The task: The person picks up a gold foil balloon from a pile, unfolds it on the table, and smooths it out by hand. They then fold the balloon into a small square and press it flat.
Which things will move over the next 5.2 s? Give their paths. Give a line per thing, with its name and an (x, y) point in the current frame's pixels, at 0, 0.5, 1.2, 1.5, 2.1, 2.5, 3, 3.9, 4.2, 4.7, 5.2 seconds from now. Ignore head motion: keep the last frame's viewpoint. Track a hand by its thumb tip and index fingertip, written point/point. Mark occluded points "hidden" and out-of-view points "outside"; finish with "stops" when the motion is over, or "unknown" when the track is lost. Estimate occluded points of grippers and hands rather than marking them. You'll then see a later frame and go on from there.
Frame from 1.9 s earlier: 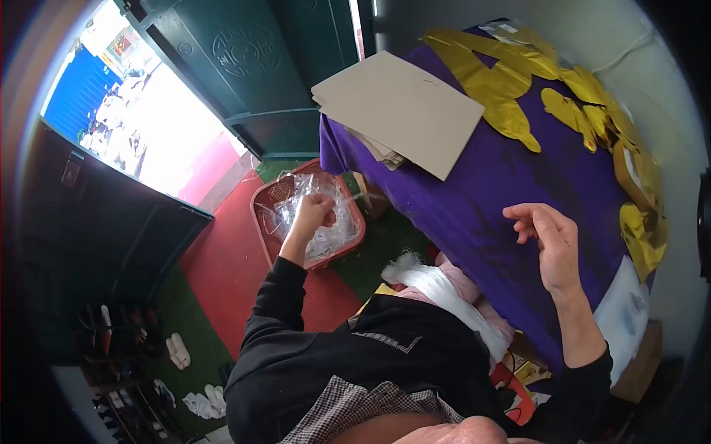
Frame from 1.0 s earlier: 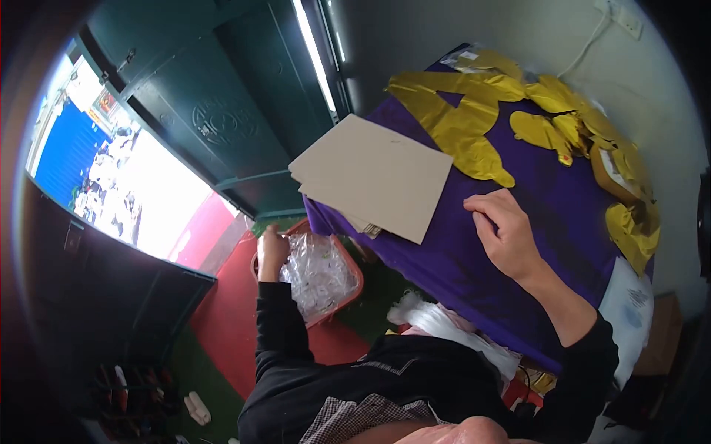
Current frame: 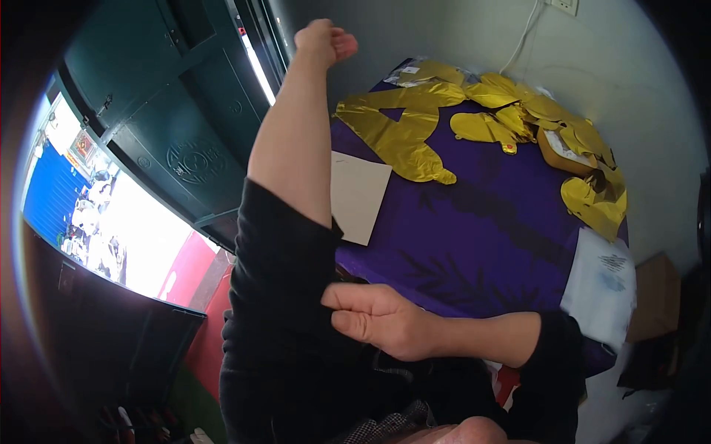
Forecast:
gold foil letter A balloon: (400, 131) (400, 131) (398, 128) (401, 125) (412, 127) (417, 135) (430, 85) (570, 118) (511, 206) (470, 219) (489, 233)
left hand: (334, 27)/(344, 32) (403, 188)/(392, 154) (381, 169)/(384, 156) (378, 157)/(391, 158) (392, 155)/(395, 157) (395, 141)/(394, 141) (392, 145)/(381, 103) (479, 118)/(475, 184) (487, 213)/(490, 209) (425, 216)/(431, 208) (433, 199)/(433, 195)
right hand: (330, 321)/(321, 330) (418, 190)/(417, 178) (417, 166)/(420, 167) (417, 165)/(425, 167) (435, 144)/(437, 155) (438, 100)/(443, 107) (477, 56)/(476, 60) (602, 92)/(608, 98) (465, 290)/(480, 275) (549, 275)/(550, 249) (566, 302)/(566, 294)

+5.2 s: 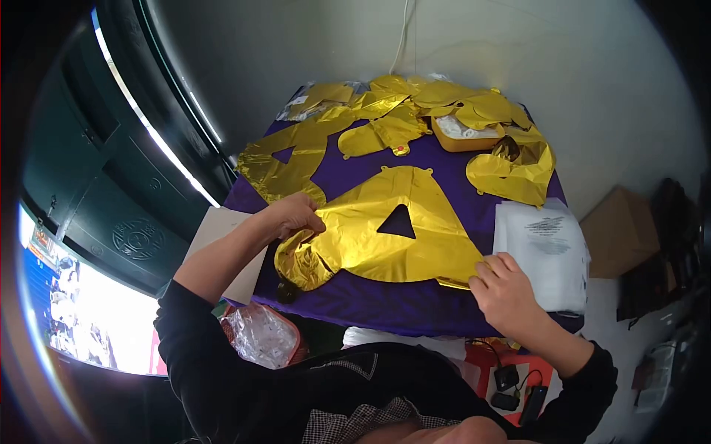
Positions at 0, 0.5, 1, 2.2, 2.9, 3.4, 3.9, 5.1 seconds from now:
gold foil letter A balloon: (391, 242) (380, 239) (364, 221) (346, 198) stops
left hand: (324, 228)/(323, 225) (333, 244)/(330, 241) (319, 201)/(308, 199) (341, 140)/(346, 138) (349, 139)/(346, 139) (349, 138)/(346, 139) (339, 129)/(337, 129) (339, 144)/(339, 148)
right hand: (482, 292)/(481, 283) (446, 243)/(442, 215) (427, 231)/(417, 203) (363, 145)/(366, 144) (360, 140)/(366, 145) (366, 143)/(362, 144) (359, 150)/(369, 149) (361, 141)/(369, 147)

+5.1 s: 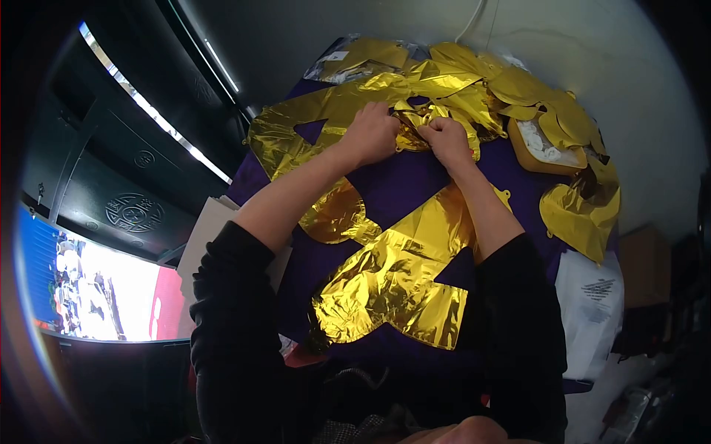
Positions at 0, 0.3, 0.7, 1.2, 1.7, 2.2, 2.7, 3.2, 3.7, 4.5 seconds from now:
gold foil letter balloon with red valve: (444, 113) (438, 103) (473, 59) (545, 62) (653, 92) (675, 132) (669, 133) hidden (470, 367) (448, 367)
left hand: (389, 130)/(389, 134) (421, 143)/(415, 140) (461, 143)/(459, 115) (470, 148)/(459, 110) (476, 142)/(460, 108) (485, 121)/(469, 99) (470, 36)/(454, 40) (519, 149)/(511, 212) (354, 360)/(434, 355) (358, 397)/(377, 381)
right hand: (419, 130)/(428, 138) (435, 108)/(441, 113) (482, 39)/(487, 40) (633, 36)/(640, 47) unknown

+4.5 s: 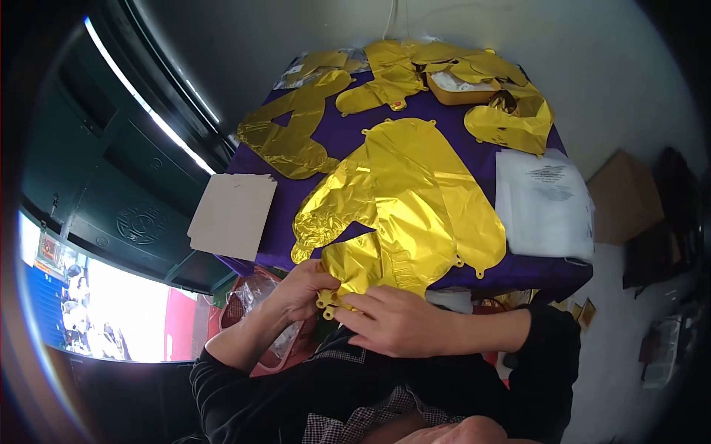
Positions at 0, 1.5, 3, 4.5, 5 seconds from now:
gold foil letter balloon with red valve: (402, 222) (388, 222) stops
left hand: (339, 284)/(354, 268) (313, 247)/(323, 241) (312, 242)/(321, 236) (381, 210)/(405, 191) (414, 188)/(420, 163)
right hand: (358, 331)/(354, 317) (492, 238)/(488, 226) (480, 237)/(476, 229) (433, 257)/(428, 229) (488, 144)/(487, 145)

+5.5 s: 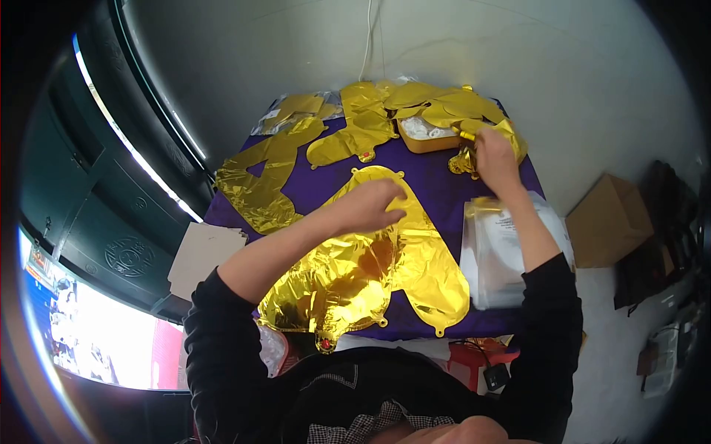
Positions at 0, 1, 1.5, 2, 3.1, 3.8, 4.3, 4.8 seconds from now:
curved gold foil letter balloon: (494, 142) (488, 104) (461, 83) (391, 91) (340, 254) (343, 263) stops
left hand: (401, 216)/(400, 200) (456, 64)/(456, 64) outside (284, 61)/(310, 48) (301, 304)/(311, 292) (292, 296)/(301, 286) stops
right hand: (480, 139)/(481, 137) (552, 157)/(523, 136) (474, 172)/(475, 164) (421, 144)/(407, 137) (462, 247)/(448, 216) (487, 277)/(471, 261) unknown

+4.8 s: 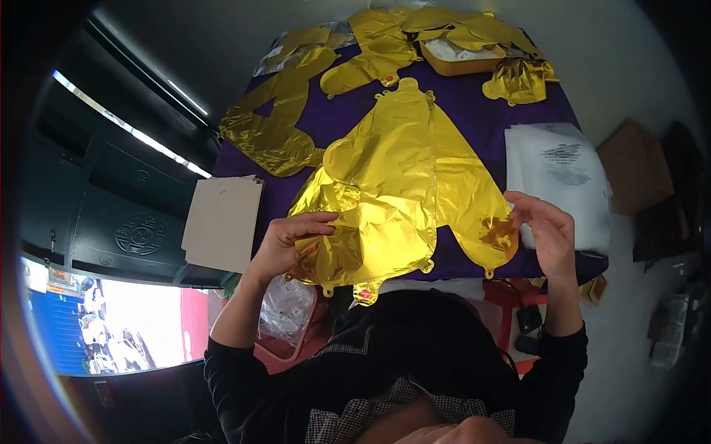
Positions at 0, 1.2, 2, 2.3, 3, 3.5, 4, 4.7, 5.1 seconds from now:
curved gold foil letter balloon: (380, 198) (379, 198) (367, 195) (369, 197) (372, 190) (366, 193) (360, 209) stops
left hand: (325, 243)/(334, 231) (324, 241)/(334, 230) (320, 245)/(332, 231) (292, 231)/(302, 191) (376, 244)/(378, 215) (369, 245)/(372, 211) (280, 242)/(283, 234) (293, 239)/(283, 235) (300, 234)/(289, 231)
right hand: (536, 220)/(517, 200) (477, 235)/(459, 217) (404, 249)/(391, 215) (405, 249)/(392, 216) (391, 214)/(383, 179) (389, 202)/(386, 170) stops

